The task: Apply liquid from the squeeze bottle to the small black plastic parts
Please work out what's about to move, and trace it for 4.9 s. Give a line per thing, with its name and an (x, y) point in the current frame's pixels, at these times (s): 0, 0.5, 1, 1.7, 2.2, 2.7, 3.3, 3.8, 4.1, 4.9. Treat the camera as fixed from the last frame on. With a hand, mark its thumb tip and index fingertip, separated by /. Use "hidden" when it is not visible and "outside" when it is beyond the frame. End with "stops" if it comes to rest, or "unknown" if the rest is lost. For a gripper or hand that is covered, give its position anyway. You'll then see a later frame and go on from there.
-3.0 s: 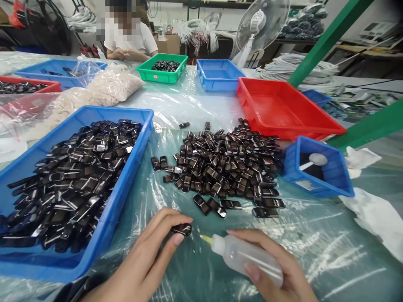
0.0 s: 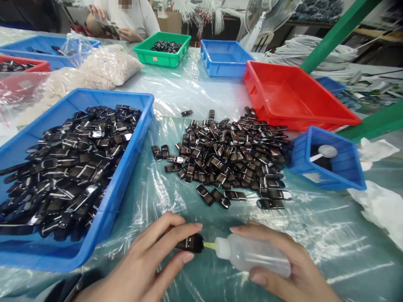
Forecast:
translucent squeeze bottle with yellow nozzle: (253, 255) (253, 255) (252, 255) (254, 222) (251, 216) stops
small black plastic part: (191, 243) (191, 243) (191, 243) (168, 206) (159, 200) (165, 213) (168, 220) (170, 223) (172, 225) (187, 257)
left hand: (187, 251)/(201, 229) (187, 250)/(201, 229) (186, 249)/(200, 228) (172, 211)/(177, 198) (162, 202)/(168, 193) (169, 220)/(177, 203) (170, 226)/(179, 208) (172, 230)/(183, 212) (172, 230)/(183, 212) (184, 264)/(205, 246)

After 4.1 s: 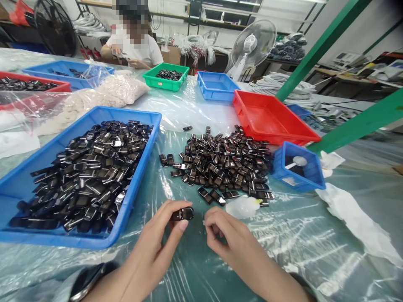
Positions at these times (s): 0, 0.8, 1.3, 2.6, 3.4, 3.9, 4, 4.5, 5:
translucent squeeze bottle with yellow nozzle: (242, 208) (242, 208) (242, 208) (242, 208) (244, 212) (244, 218) (245, 221) (242, 228) (241, 232)
small black plastic part: (183, 214) (196, 236) (196, 236) hidden hidden hidden hidden hidden hidden
small black plastic part: (176, 173) (176, 173) (176, 173) (176, 173) (193, 186) (185, 218) (186, 211) (188, 214) (191, 222)
left hand: (183, 218)/(191, 204) (193, 243)/(210, 226) (193, 241)/(208, 226) unknown
right hand: (213, 226)/(203, 230) (210, 231)/(212, 235) (210, 235)/(214, 239) (242, 240)/(262, 235) (241, 218)/(237, 204) (239, 221)/(231, 204) (241, 223)/(232, 204) (236, 234)/(236, 215) (236, 238)/(233, 219)

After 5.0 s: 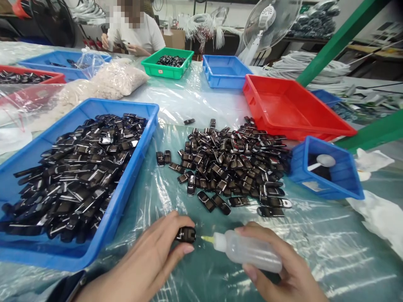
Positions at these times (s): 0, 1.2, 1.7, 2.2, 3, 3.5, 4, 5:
translucent squeeze bottle with yellow nozzle: (247, 251) hidden (245, 256) (245, 253) (244, 251) (248, 230) (228, 237) (244, 209)
small black plastic part: (186, 235) (189, 247) (188, 248) (190, 242) (189, 243) (164, 206) (166, 215) (133, 236)
left hand: (187, 241)/(195, 228) (193, 256)/(199, 242) (192, 251)/(198, 243) (186, 248)/(201, 229) (188, 251)/(200, 230) (169, 208)/(175, 198) (171, 216)/(180, 205) (139, 235)/(158, 214)

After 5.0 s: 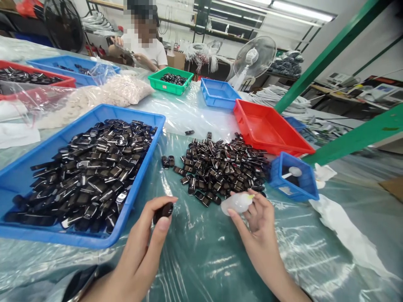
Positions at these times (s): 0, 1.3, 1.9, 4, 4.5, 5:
small black plastic part: (163, 212) (193, 241) (193, 240) (180, 227) (179, 226) (175, 226)
left hand: (165, 214)/(176, 201) (191, 245)/(203, 234) (192, 247)/(200, 230) (181, 215)/(190, 225) (180, 214)/(189, 223) (175, 215)/(185, 225)
right hand: (235, 209)/(251, 193) (208, 235)/(207, 239) (210, 246)/(201, 236) (352, 244)/(362, 236) unknown

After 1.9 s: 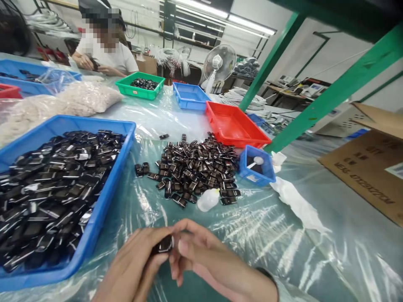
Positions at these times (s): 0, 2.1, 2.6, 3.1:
small black plastic part: (164, 245) (152, 235) (151, 234) (148, 236)
left hand: (162, 253)/(171, 234) (152, 223)/(164, 230) (151, 222)/(163, 229) (145, 225)/(159, 232)
right hand: (176, 246)/(170, 238) (297, 212)/(303, 204) unknown

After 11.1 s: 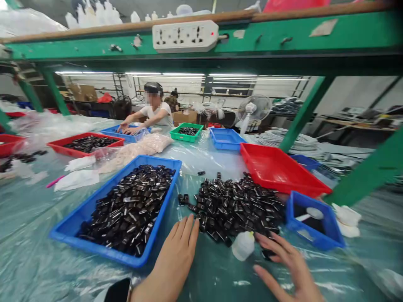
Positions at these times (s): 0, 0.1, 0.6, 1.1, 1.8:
small black plastic part: hidden hidden (203, 242) (200, 245) (193, 241)
left hand: (188, 237)/(201, 223) (202, 239)/(207, 225) (199, 241)/(210, 240) (199, 245)/(203, 243) (196, 236)/(198, 228)
right hand: (265, 262)/(269, 237) (245, 253)/(248, 234) (234, 256)/(239, 225) (323, 250)/(256, 213) (320, 261)/(261, 213)

